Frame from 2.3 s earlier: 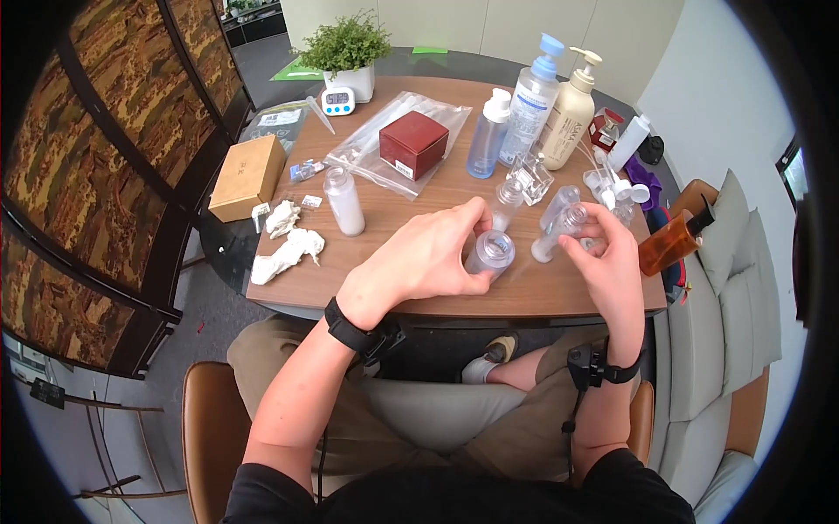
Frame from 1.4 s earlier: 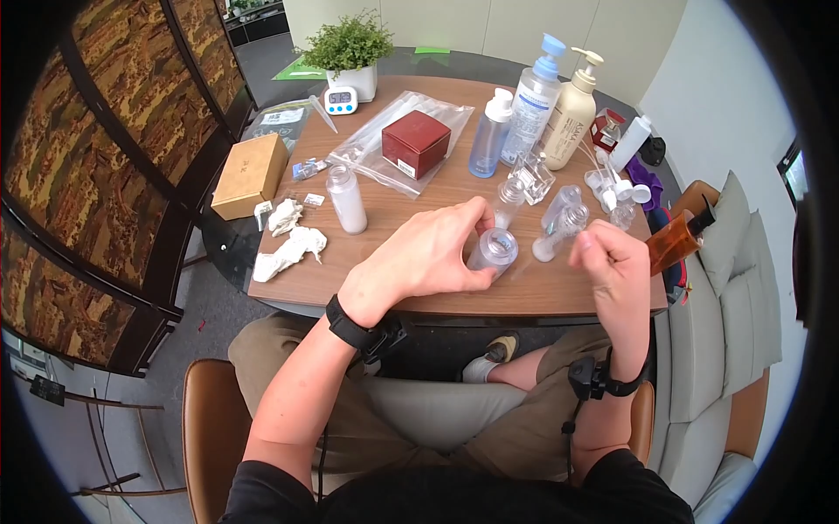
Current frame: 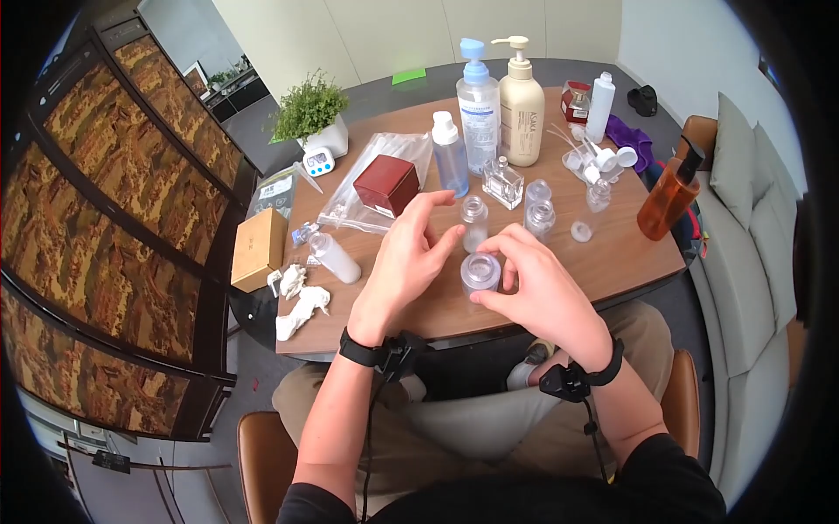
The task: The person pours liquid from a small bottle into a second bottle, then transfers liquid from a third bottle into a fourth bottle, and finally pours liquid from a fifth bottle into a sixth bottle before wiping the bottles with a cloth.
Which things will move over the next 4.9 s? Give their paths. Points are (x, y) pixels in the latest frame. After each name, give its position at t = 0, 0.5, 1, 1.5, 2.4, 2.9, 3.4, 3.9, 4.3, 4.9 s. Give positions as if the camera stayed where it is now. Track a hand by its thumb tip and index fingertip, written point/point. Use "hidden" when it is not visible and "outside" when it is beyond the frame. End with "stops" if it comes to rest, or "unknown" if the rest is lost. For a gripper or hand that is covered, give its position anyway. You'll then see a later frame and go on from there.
wide clear plastic bottle with blue label: (481, 275) (485, 273) (504, 255) (513, 243) (497, 247) (492, 247) stops
small clear bottle: (475, 223) (466, 223) (450, 265) (465, 275) stops
left hand: (460, 233)/(450, 197) (471, 234)/(452, 207) (451, 275)/(438, 243) (469, 293)/(458, 256) (464, 295)/(450, 257) stops
right hand: (478, 297)/(484, 257) (481, 297)/(491, 260) (498, 277)/(503, 226) (509, 267)/(508, 210) (497, 269)/(484, 222) (497, 268)/(478, 223) (498, 267)/(474, 226) (500, 268)/(468, 227) stops

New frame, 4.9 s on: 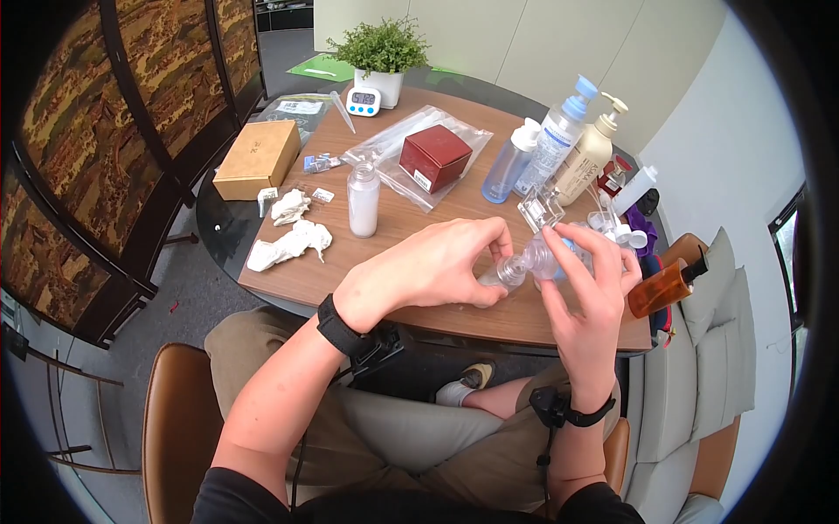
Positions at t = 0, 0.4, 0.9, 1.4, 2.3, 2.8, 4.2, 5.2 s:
wide clear plastic bottle with blue label: (551, 258) (552, 258) (553, 257) (554, 256) (553, 255) hidden (553, 253) (526, 247)
small clear bottle: (503, 275) (503, 275) (503, 275) (503, 276) (503, 277) (504, 277) (503, 276) (471, 241)
left hand: (499, 296)/(498, 252) (501, 297)/(498, 254) (500, 296)/(499, 253) (501, 295)/(498, 253) (500, 296)/(498, 253) (501, 298)/(498, 253) (497, 297)/(496, 257) (470, 263)/(465, 218)
right hand: (552, 281)/(547, 232) (552, 280)/(545, 233) (553, 281)/(544, 234) (550, 278)/(539, 236) (550, 275)/(530, 241) unknown

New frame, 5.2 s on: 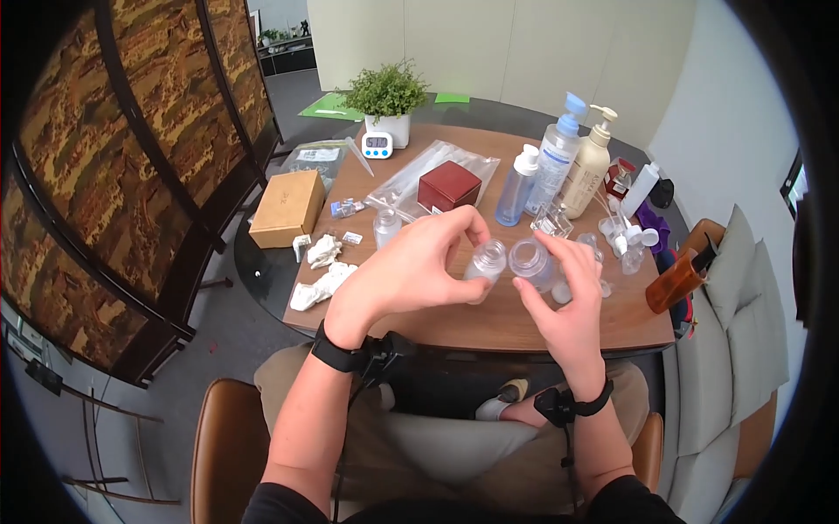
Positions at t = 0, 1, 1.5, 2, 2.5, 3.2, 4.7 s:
wide clear plastic bottle with blue label: (535, 265) (497, 257) stops
small clear bottle: (484, 267) (473, 286) (491, 308) (496, 309) (493, 310) (493, 308) (551, 314)
left hand: (484, 287)/(477, 248) (469, 296)/(468, 258) (483, 318)/(491, 281) (486, 322)/(493, 284) (480, 321)/(490, 284) (485, 320)/(492, 280) (544, 331)/(549, 292)
right hand: (522, 283)/(539, 235) (506, 260)/(525, 228) (524, 294)/(536, 292) (528, 297)/(540, 294) (526, 300)/(538, 294) (532, 295)/(531, 279) (572, 338)/(588, 289)

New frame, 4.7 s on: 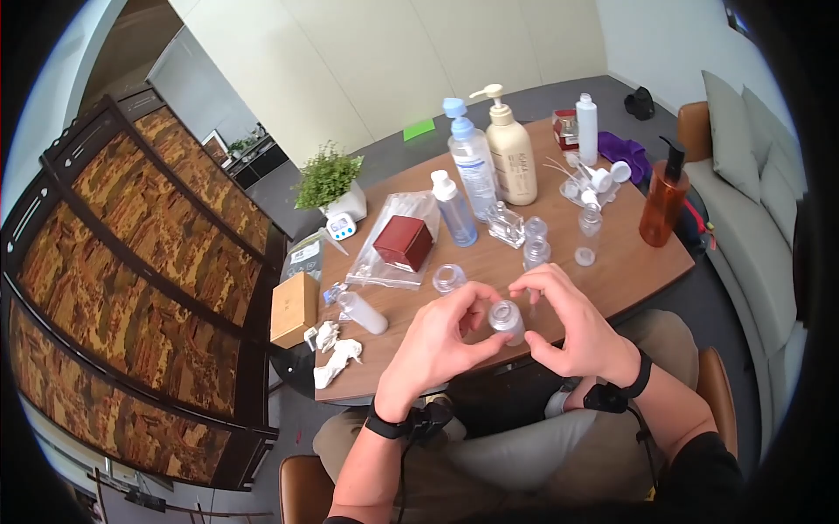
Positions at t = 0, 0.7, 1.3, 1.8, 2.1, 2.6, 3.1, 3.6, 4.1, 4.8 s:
small clear bottle: (506, 321) (519, 312) (577, 258) (574, 255) (537, 278) (462, 271) (478, 279) (478, 282) (469, 284) (463, 284)
slim clear bottle: (535, 259) (535, 259) (535, 259) (520, 284) (467, 318) (437, 323) (450, 320) stops
left hand: (506, 339)/(496, 302) (511, 327)/(496, 295) (530, 274)/(513, 244) (523, 287)/(501, 262) (467, 325)/(451, 293) (436, 327)/(421, 299) (451, 325)/(435, 299) stops
right hand: (532, 337)/(520, 287) (520, 332)/(517, 297) (567, 278)/(577, 240) (566, 271)/(577, 238) (532, 295)/(535, 257) (457, 292)/(450, 253) (475, 301)/(461, 266) (478, 300)/(459, 272) (477, 297)/(452, 272) (479, 297)/(447, 271)

